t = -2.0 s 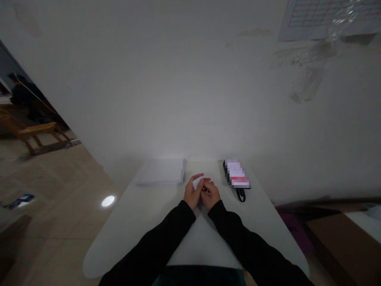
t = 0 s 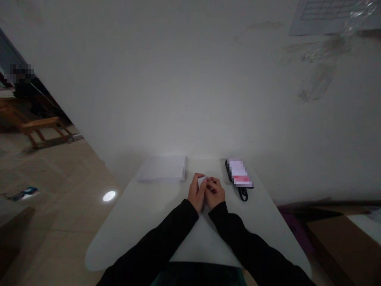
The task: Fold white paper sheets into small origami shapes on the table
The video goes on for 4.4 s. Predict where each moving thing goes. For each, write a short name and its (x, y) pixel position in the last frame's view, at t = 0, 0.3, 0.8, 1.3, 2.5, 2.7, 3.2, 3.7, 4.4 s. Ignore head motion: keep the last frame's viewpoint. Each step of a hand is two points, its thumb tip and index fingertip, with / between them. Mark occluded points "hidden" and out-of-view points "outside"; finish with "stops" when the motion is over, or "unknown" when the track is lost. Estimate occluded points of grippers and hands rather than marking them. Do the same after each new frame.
small white origami boat: (202, 182) (203, 183) (200, 181) (201, 178) (198, 170) (204, 169) stops
left hand: (207, 180)/(207, 179) (208, 181)/(208, 180) (195, 172)/(204, 172) (197, 175)/(204, 173) (189, 166)/(189, 160) (175, 161)/(173, 154) (171, 180)/(169, 167) (169, 179)/(169, 172) (166, 173)/(169, 171)
right hand: (204, 185)/(202, 184) (203, 184)/(202, 185) (201, 184)/(202, 184) (199, 187)/(200, 187) (213, 175)/(210, 174) (218, 173)/(214, 173) (202, 179)/(199, 169) (192, 181)/(188, 177) (193, 182)/(189, 179)

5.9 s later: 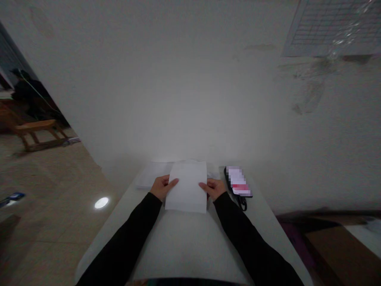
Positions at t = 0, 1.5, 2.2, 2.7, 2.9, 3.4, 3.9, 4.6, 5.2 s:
white paper sheet: (188, 187) (187, 183) (192, 180) (188, 201) (188, 196) (192, 186) (189, 179) (188, 183) (189, 186)
left hand: (178, 181)/(179, 179) (181, 182)/(180, 172) (183, 179)/(174, 168) (182, 185)/(185, 185) (187, 188)/(185, 193) (186, 183)/(185, 185) (186, 184)/(184, 182) (191, 188)/(180, 170) (191, 187)/(189, 192)
right hand: (200, 184)/(200, 187) (202, 183)/(206, 170) (206, 179)/(204, 181) (199, 191)/(199, 193) (200, 185)/(201, 187) (199, 184)/(200, 186) (201, 181)/(203, 187) (198, 185)/(204, 173) (192, 190)/(193, 195)

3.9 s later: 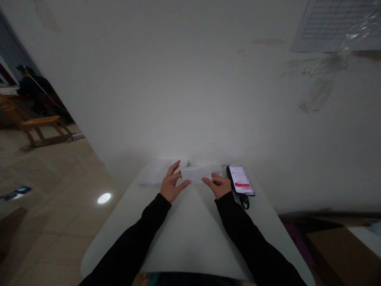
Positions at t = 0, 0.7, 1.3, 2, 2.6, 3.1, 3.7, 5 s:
white paper sheet: (196, 175) (196, 179) (193, 183) (192, 181) (197, 184) (200, 189) (197, 188) (201, 200)
left hand: (189, 181)/(187, 179) (194, 185)/(183, 167) (194, 184)/(191, 189) (186, 178)/(187, 181) (195, 185)/(193, 181) (193, 185)/(192, 195) (194, 193)/(191, 185) (189, 195)/(193, 186)
right hand: (204, 178)/(205, 184) (200, 182)/(207, 170) (195, 187)/(195, 192) (203, 180)/(201, 184) (204, 189)/(201, 193) (209, 185)/(206, 187) (205, 191)/(202, 186) (208, 211)/(207, 216)

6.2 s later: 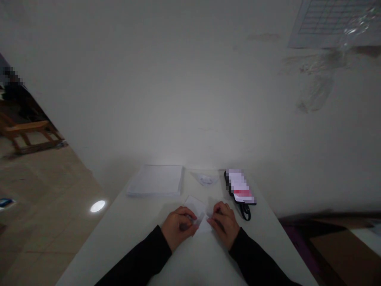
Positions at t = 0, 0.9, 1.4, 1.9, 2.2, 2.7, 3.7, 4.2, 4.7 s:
left hand: (197, 227)/(193, 236) (196, 236)/(200, 225) (197, 236)/(200, 233) (197, 237)/(199, 234) (198, 239)/(199, 235) (196, 242)/(201, 236) (197, 234)/(195, 237) (195, 233)/(191, 237) (193, 236)/(199, 224)
right hand: (210, 218)/(213, 225) (206, 213)/(210, 218) (205, 213)/(212, 221) (205, 212)/(211, 220) (206, 212)/(211, 219) (205, 212)/(212, 219) (204, 214)/(209, 220) (204, 211)/(209, 217) (203, 211)/(207, 216)

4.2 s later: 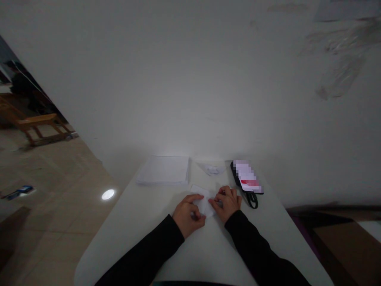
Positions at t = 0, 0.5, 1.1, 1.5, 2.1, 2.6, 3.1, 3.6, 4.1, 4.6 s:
left hand: (202, 218)/(200, 222) (202, 222)/(207, 210) (204, 222)/(210, 215) (201, 220)/(210, 212) (203, 221)/(212, 210) (202, 220)/(211, 211) (203, 220)/(210, 211) (197, 228)/(211, 209) (189, 209)/(197, 213) (181, 219)/(199, 207)
right hand: (211, 200)/(216, 205) (210, 199)/(214, 204) (211, 198)/(215, 198) (216, 220)/(207, 210) (217, 220)/(208, 210) (216, 220)/(209, 209) (225, 205)/(221, 198) (218, 228)/(207, 224) (221, 216)/(212, 218) (220, 215)/(213, 217)

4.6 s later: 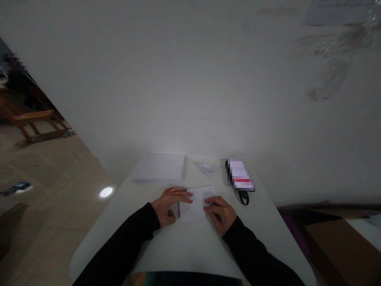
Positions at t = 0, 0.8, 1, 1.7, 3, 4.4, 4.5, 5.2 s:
white paper sheet: (195, 204) (195, 201) (194, 200) (195, 199) (193, 197) (189, 198) stops
left hand: (173, 215)/(191, 203) (191, 198)/(188, 200) (190, 198)/(186, 200) (190, 197)/(183, 203) (187, 197)/(183, 199) (182, 222)/(192, 210) (186, 239)/(195, 219) (184, 208)/(183, 210)
right hand: (212, 211)/(204, 213) (209, 219)/(197, 213) (207, 221)/(193, 209) (205, 224)/(190, 213) (204, 224)/(190, 213) (198, 218)/(186, 211) stops

